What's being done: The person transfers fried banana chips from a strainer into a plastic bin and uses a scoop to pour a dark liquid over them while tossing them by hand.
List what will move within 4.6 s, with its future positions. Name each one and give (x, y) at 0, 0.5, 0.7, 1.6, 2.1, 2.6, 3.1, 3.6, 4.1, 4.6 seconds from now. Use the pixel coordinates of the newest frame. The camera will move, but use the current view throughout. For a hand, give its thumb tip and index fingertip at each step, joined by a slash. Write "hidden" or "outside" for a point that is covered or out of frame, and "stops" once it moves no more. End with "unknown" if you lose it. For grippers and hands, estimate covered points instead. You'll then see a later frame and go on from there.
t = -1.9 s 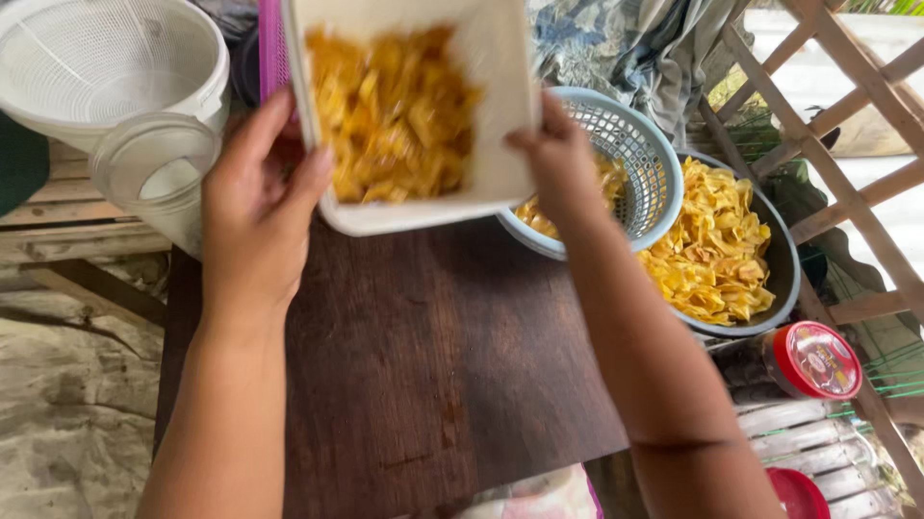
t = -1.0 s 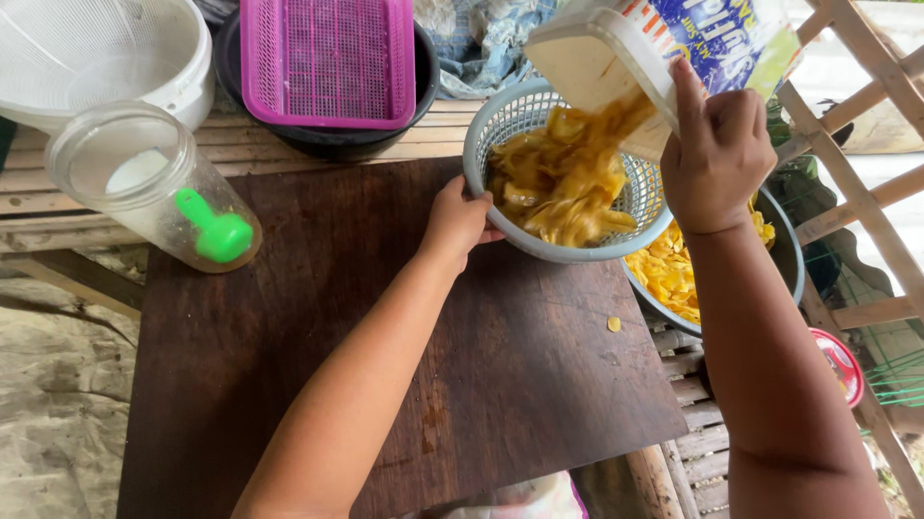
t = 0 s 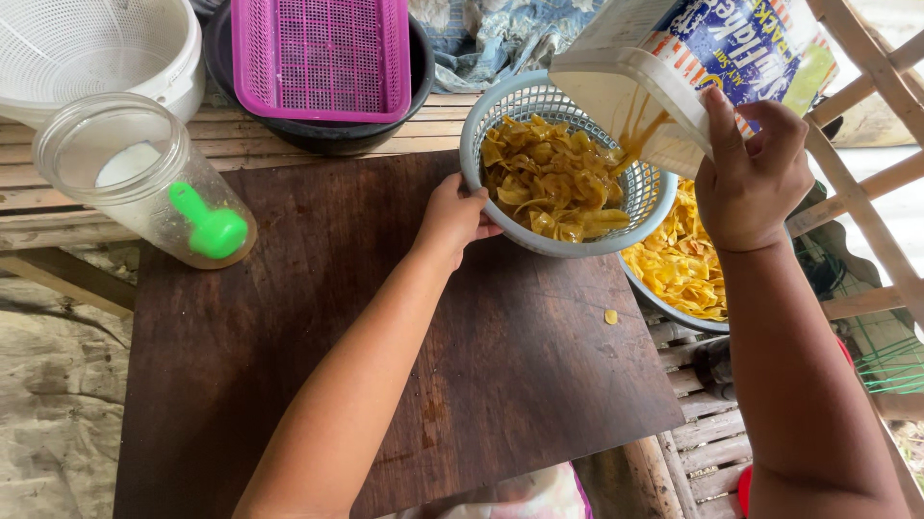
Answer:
white square plastic cracker tub: (690, 75) (689, 71) (690, 72) (696, 78) (696, 80) (702, 81) (708, 84) (707, 86) (703, 94) (754, 89)
left hand: (485, 188)/(488, 181) (485, 187)/(487, 178) (487, 187)/(489, 180) (486, 188)/(488, 181) (486, 189)/(486, 180) (486, 188)/(488, 179) (486, 188)/(488, 181) (486, 189)/(488, 182) (487, 189)/(488, 180) (482, 196)/(467, 171)
right hand: (737, 147)/(714, 102) (740, 129)/(718, 83) (743, 128)/(723, 83) (745, 132)/(726, 91) (743, 131)/(724, 90) (748, 138)/(728, 100) (749, 134)/(734, 101) (750, 143)/(735, 105) (769, 158)/(756, 105) (824, 151)/(866, 69)

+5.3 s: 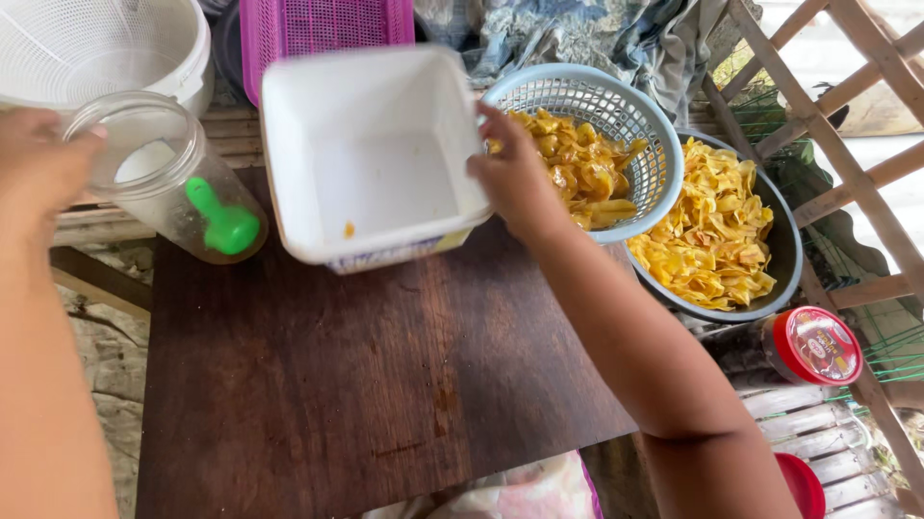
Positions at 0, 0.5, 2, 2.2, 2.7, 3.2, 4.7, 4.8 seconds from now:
white square plastic cracker tub: (375, 161) (362, 221) stops
clear empty plastic jar: (166, 176) (247, 160) (531, 140) (487, 118) (417, 90) (501, 120) (202, 162) (148, 185)
green plastic scoop: (224, 221) (235, 187) (517, 209) (504, 191) (443, 160) (496, 186) (201, 229) (147, 247)
plastic jar of dark liquid: (765, 353) (765, 353) (765, 353) (765, 353) (780, 346) (777, 345) (521, 311) (497, 307)
red lid with burger label: (819, 346) (819, 346) (819, 346) (819, 346) (819, 329) (809, 334) (543, 289) (517, 284)
left hand: (96, 127)/(66, 117) (183, 127)/(186, 91) (482, 57)/(489, 36) (415, 44)/(424, 44) (345, 42)/(349, 41) (487, 61)/(494, 55) (153, 94)/(159, 74) (98, 117)/(100, 96)
right hand: (469, 164)/(476, 104) (379, 175)/(371, 141) (637, 161)/(653, 110) (741, 240)/(811, 206) (762, 338)/(838, 311) (753, 346)/(812, 315) (523, 339)/(522, 236) (501, 335)/(496, 234)

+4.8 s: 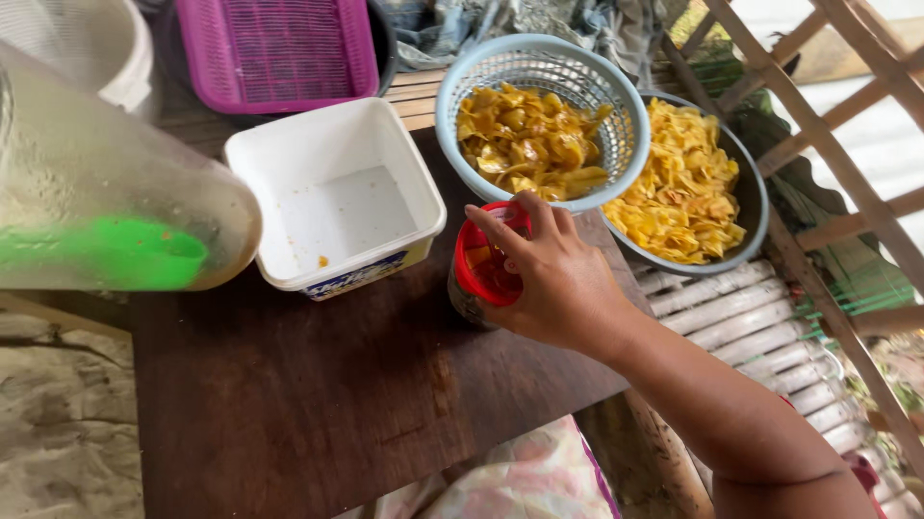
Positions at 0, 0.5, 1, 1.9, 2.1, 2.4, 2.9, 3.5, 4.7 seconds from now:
clear empty plastic jar: (108, 187) (130, 234) (20, 172) (120, 138) (57, 137) (148, 127) (458, 133) (759, 299) (682, 326)
green plastic scoop: (115, 252) (171, 295) (85, 254) (181, 110) (280, 92) (329, 248) stops
plastic jar of dark liquid: (481, 280) (438, 299) (254, 347) (286, 356) (286, 356) (286, 356) (286, 356) (286, 356) (259, 357)
red lid with burger label: (498, 254) (441, 278) (235, 338) (251, 341) (251, 341) (251, 341) (251, 341) (251, 341) (241, 344)
left hand: (45, 119)/(45, 97) (16, 189)/(15, 177) outside outside outside outside (373, 30)/(384, 31) (752, 267)/(748, 240) (269, 406)/(149, 290)
right hand: (487, 307)/(473, 207) (444, 344)/(399, 237) (225, 437)/(185, 287) (286, 122)/(276, 92) (383, 120)/(369, 99) (341, 221)/(350, 184) (470, 192)/(487, 161) (757, 324)/(764, 323) (273, 444)/(148, 325)

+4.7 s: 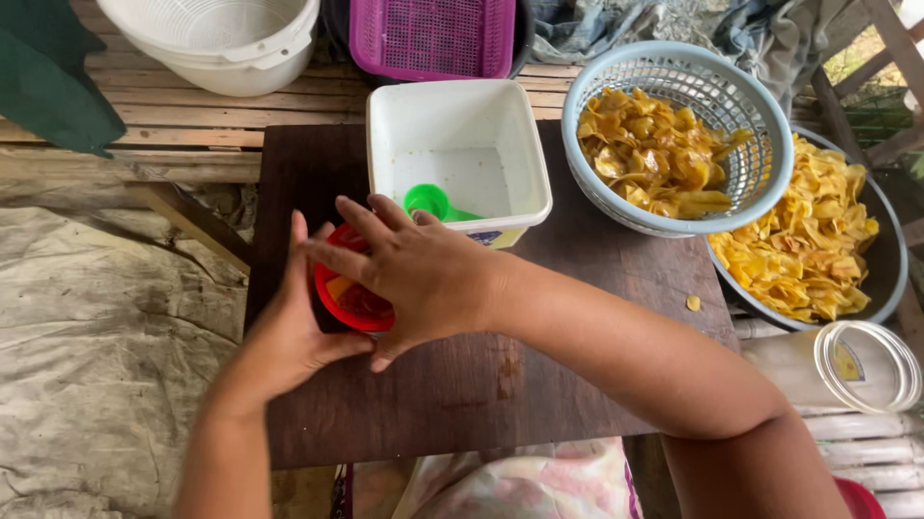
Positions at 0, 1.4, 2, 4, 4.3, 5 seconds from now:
plastic jar of dark liquid: (361, 296) (324, 191) (312, 182) hidden hidden (296, 192)
red lid with burger label: (364, 277) (310, 150) (290, 60) (877, 347) (900, 343) (891, 368)
left hand: (376, 339)/(298, 212) (348, 212)/(304, 149) (353, 231)/(254, 154) unknown
right hand: (379, 373)/(301, 241) (316, 215)/(249, 180) (340, 97)/(300, 12) (809, 367)/(836, 336) (829, 351)/(860, 329) (446, 220)/(458, 203)

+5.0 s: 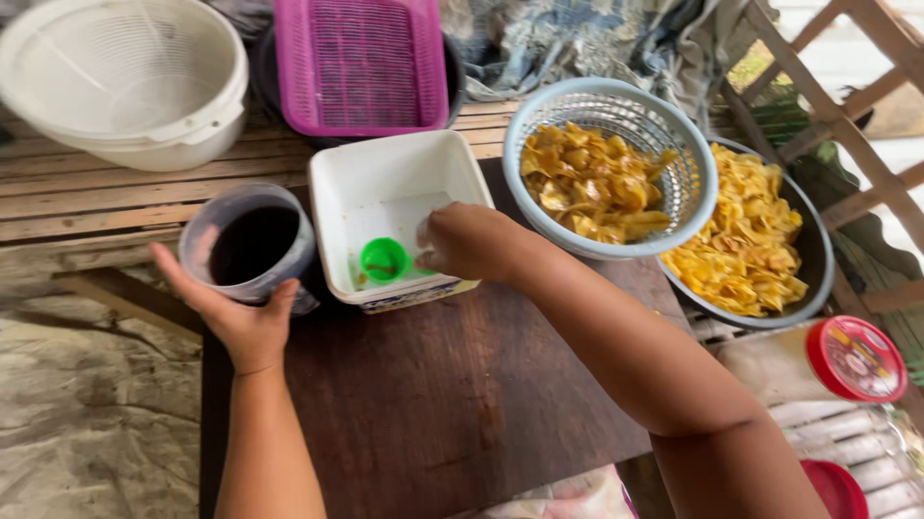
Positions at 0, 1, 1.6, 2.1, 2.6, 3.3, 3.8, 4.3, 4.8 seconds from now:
green plastic scoop: (391, 261) (395, 263) (319, 145) (251, 236) (237, 239) stops
left hand: (296, 284)/(152, 253) (300, 281)/(161, 233) (313, 287)/(175, 218) (286, 298)/(169, 235) (126, 315)/(139, 296) (158, 298)/(152, 280) (171, 297)/(158, 279) (182, 285)/(164, 272) unknown
right hand: (419, 267)/(428, 247) (412, 283)/(434, 263) (347, 162)/(367, 142) (444, 189)/(451, 150) (657, 267)/(718, 246) (651, 256)/(693, 234) (655, 273)/(679, 240) (662, 272)/(687, 240) (714, 236)/(740, 211)

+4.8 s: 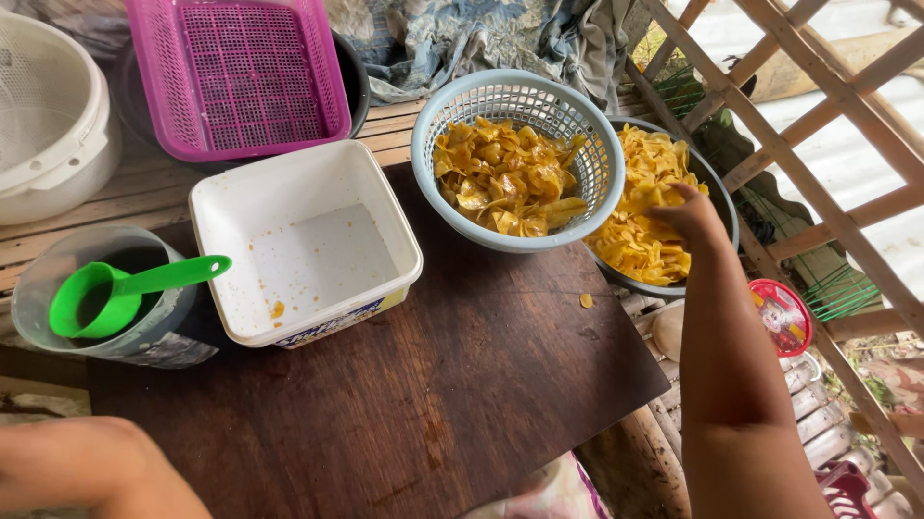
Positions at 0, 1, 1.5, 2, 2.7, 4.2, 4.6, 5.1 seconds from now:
white square plastic cracker tub: (306, 245) (352, 245) (337, 235) (349, 230) (349, 240) (338, 235) (338, 246) (328, 251)
handful of yellow banana chips: (667, 209) (369, 169) (338, 252) (351, 248) (358, 257) (332, 255) (325, 264) hidden
handful of yellow banana chips: hidden hidden hidden hidden (648, 235) (713, 166) (517, 101) (325, 263)
right hand: (648, 213)/(669, 186) (365, 199)/(364, 134) (420, 177)/(405, 157) (654, 211)/(715, 211) (624, 238)/(679, 212) (723, 145)/(731, 132) (525, 97)/(525, 43) (367, 211)/(344, 204)

